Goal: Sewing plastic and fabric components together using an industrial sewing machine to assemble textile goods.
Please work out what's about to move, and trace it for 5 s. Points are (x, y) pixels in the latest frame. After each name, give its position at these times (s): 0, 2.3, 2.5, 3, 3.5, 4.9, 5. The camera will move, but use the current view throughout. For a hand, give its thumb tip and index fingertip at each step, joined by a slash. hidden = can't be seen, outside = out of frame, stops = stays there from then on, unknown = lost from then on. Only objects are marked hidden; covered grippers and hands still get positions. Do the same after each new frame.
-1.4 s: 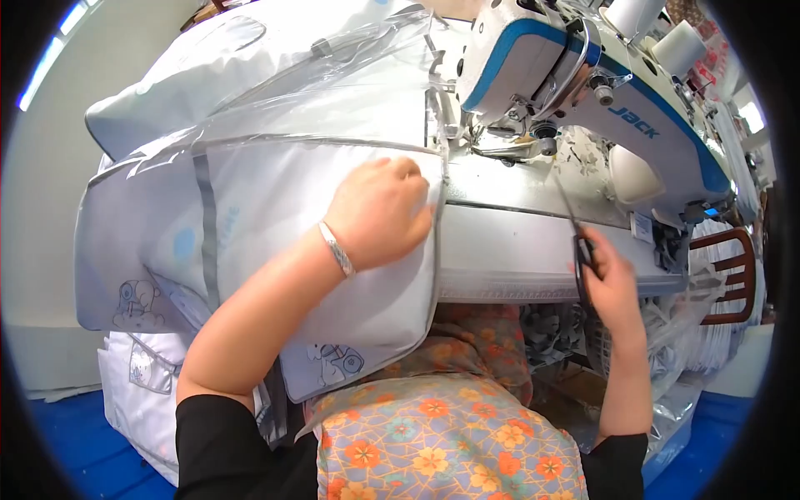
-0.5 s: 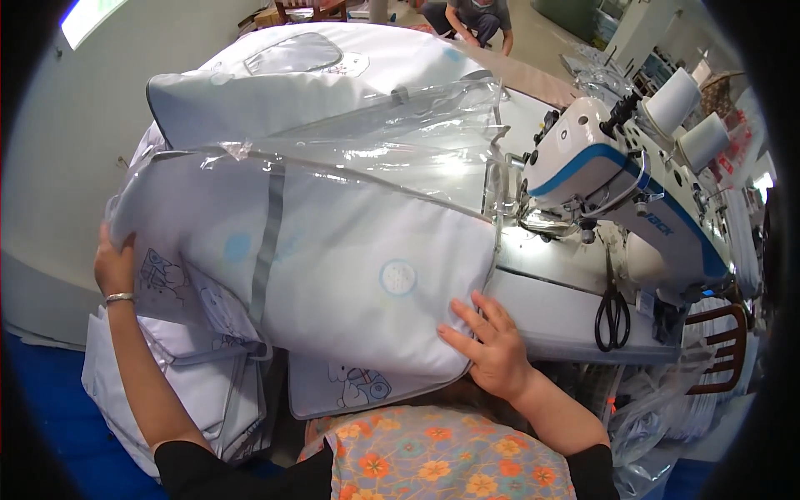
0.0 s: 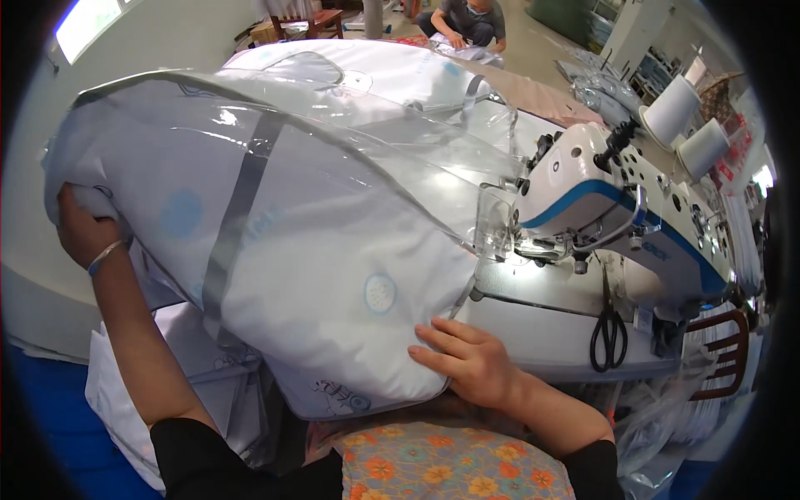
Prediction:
white printed fabric panel with pocket: hidden (193, 321) (185, 323) (175, 280) (184, 100) (309, 228) (308, 229)
left hand: (84, 207)/(67, 180) (182, 353)/(170, 377) (167, 351)/(171, 360) (19, 221)/(23, 202) unknown
right hand: (447, 361)/(417, 350) (418, 323)/(402, 299) (419, 319)/(402, 299) (299, 336)/(290, 279) outside outside outside

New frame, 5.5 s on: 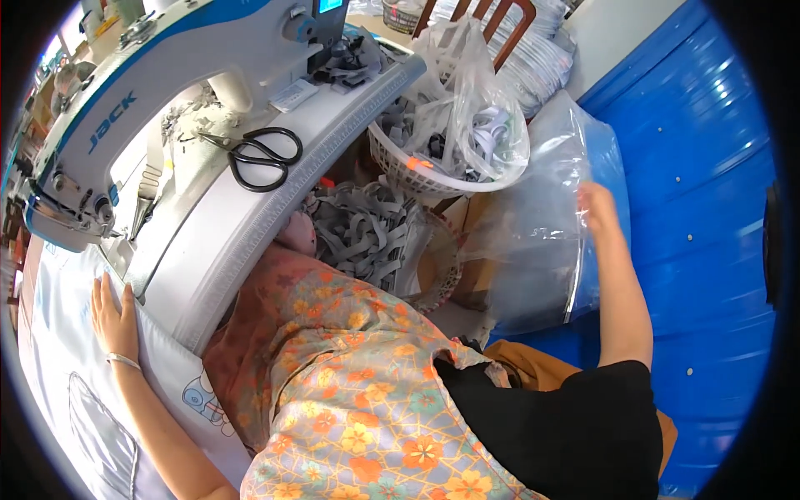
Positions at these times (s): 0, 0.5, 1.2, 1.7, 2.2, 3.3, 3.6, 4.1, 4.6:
white printed fabric panel with pocket: (110, 381) (112, 389) (97, 426) (97, 426) (97, 426) (77, 412) (96, 385) (94, 387) (94, 407)
clear plastic sheet: (544, 219) (596, 151) (619, 167) (222, 286) (129, 428) (102, 405) (121, 386) (94, 382) (128, 411)
left hand: (122, 289)/(101, 276) (125, 285)/(110, 275) (167, 302)/(156, 269) (21, 250)/(57, 145) unknown
right hand: (580, 184)/(576, 186) (685, 71)/(669, 60) unknown

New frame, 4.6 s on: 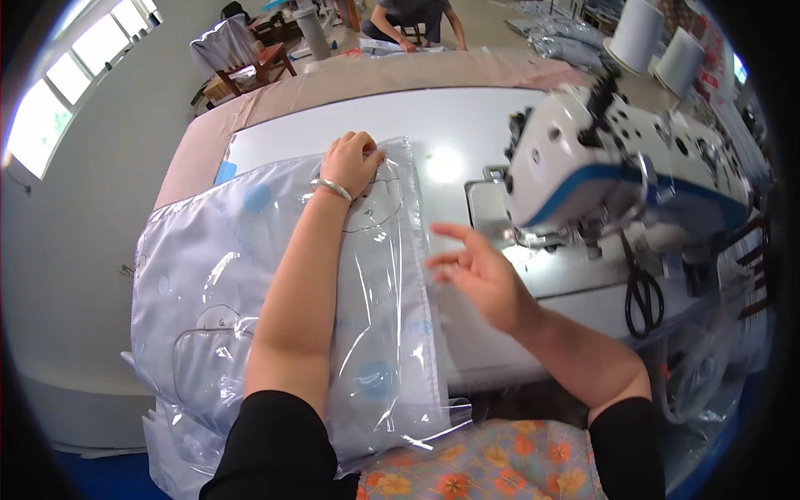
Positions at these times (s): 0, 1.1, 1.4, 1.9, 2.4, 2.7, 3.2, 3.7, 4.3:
white printed fabric panel with pocket: (281, 300) (347, 391) (340, 386) (343, 378) (373, 391) (389, 393) (392, 393) (396, 396) (414, 417)
clear plastic sheet: (294, 312) (353, 393) (349, 389) (354, 386) (375, 401) (381, 403) (382, 400) (380, 395) (395, 407)
left hand: (383, 156)/(371, 150) (476, 225)/(462, 224) (468, 225)/(457, 225) (481, 267)/(485, 242) (509, 285)/(514, 249) (518, 277)/(519, 244) (503, 260)/(503, 235) (494, 251)/(498, 230) (506, 301)/(511, 269)
right hand: (445, 274)/(431, 232) (512, 320)/(502, 309) (482, 337)/(478, 325) (498, 364)/(486, 340) (522, 370)/(508, 362) (535, 363)/(519, 356) (542, 348)/(525, 342) (534, 390)/(536, 378) (523, 447)/(510, 446)

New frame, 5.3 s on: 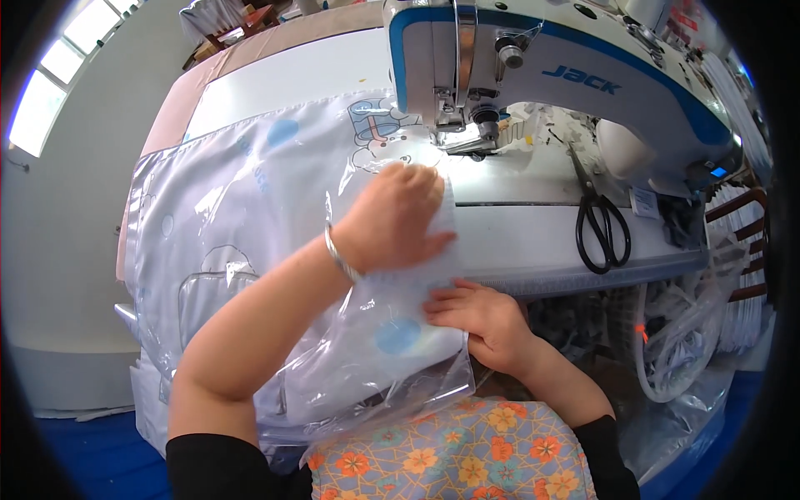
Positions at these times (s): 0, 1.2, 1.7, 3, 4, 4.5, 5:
white printed fabric panel with pocket: (288, 250) (283, 238) (281, 212) (310, 213) (265, 203) (267, 226) (267, 226)
clear plastic sheet: (294, 269) (285, 257) (283, 227) (316, 232) (261, 213) (284, 240) (276, 244)
short gray strap: hidden hidden hidden hidden hidden (710, 262) (333, 216)
left hand: (438, 226)/(441, 188) (435, 260)/(445, 200) (431, 233)/(442, 181) (405, 283)/(411, 225) (414, 289)/(411, 236) (383, 243)/(390, 239) (401, 251)/(405, 245)
right hand: (454, 333)/(433, 321) (458, 321)/(438, 310) (461, 285)/(442, 270) (642, 289)/(641, 291) (646, 281)/(644, 277) (693, 262)/(689, 258) (373, 277)/(353, 267)

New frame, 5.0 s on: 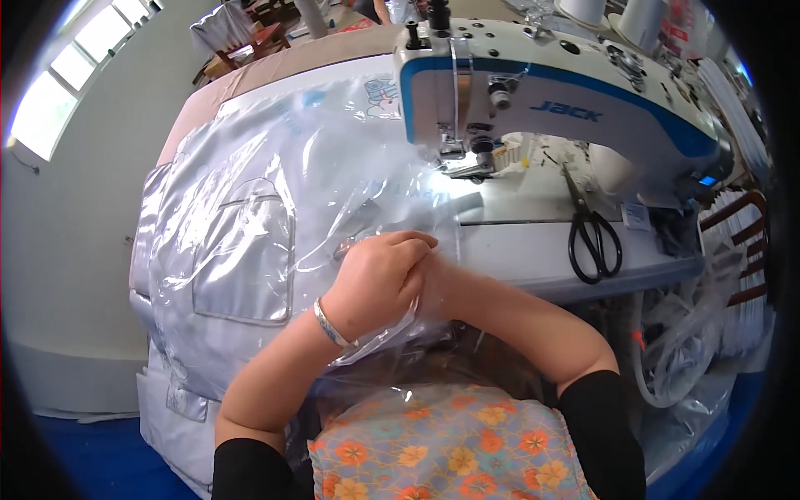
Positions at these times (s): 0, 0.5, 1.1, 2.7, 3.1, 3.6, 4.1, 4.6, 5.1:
white printed fabric panel with pocket: (300, 231) (300, 231) (312, 228) (315, 259) (285, 222) (303, 240) (307, 262) (315, 254) (314, 231)
clear plastic sheet: (306, 250) (302, 253) (315, 246) hidden (301, 232) (305, 251) (313, 280) (320, 265) (319, 237)
short gray strap: (358, 227) (372, 212) hidden (369, 167) stops
left hand: (419, 261)/(423, 257) (439, 246)/(437, 241) (443, 209)/(453, 183) unknown
right hand: (390, 287)/(372, 276) (423, 262)/(422, 213) (433, 250)/(432, 204) (445, 277)/(420, 256) (337, 322)/(332, 299) (400, 388)/(395, 363) (411, 380)/(404, 373) (421, 365)/(408, 356) (428, 341)/(411, 333)

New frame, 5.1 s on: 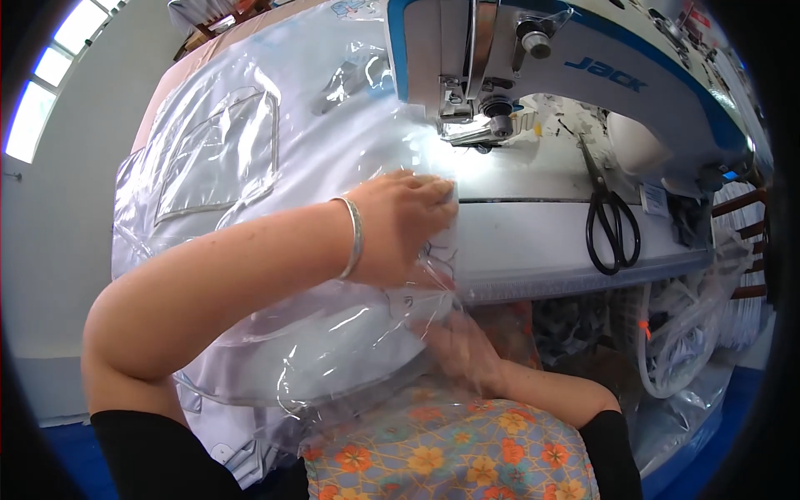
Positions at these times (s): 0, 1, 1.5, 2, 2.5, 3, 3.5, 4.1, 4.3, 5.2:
white printed fabric panel with pocket: (288, 206) (282, 222) (265, 236) (280, 243) (289, 220) (288, 224) (289, 201) (287, 202) (287, 199) (293, 185)
clear plastic sheet: (294, 212) (291, 230) (272, 258) (282, 257) (290, 227) (295, 230) (295, 207) (294, 208) (293, 205) (299, 191)
left hand: (434, 278)/(450, 202) (358, 451)/(389, 381) (398, 356)/(441, 304) (417, 272)/(427, 249) (430, 220)/(438, 209) (439, 260)/(452, 193) (430, 222)/(451, 172) (434, 233)/(448, 171) (421, 233)/(451, 179) (441, 226)/(448, 171)
right hand: (421, 329)/(402, 318) (415, 312)/(399, 293) (383, 347)/(374, 313) (403, 350)/(394, 342) (414, 322)/(402, 312) (415, 376)/(400, 359) (433, 324)/(421, 313) (456, 337)/(434, 327) (437, 340)/(420, 339) (445, 304)/(427, 303)

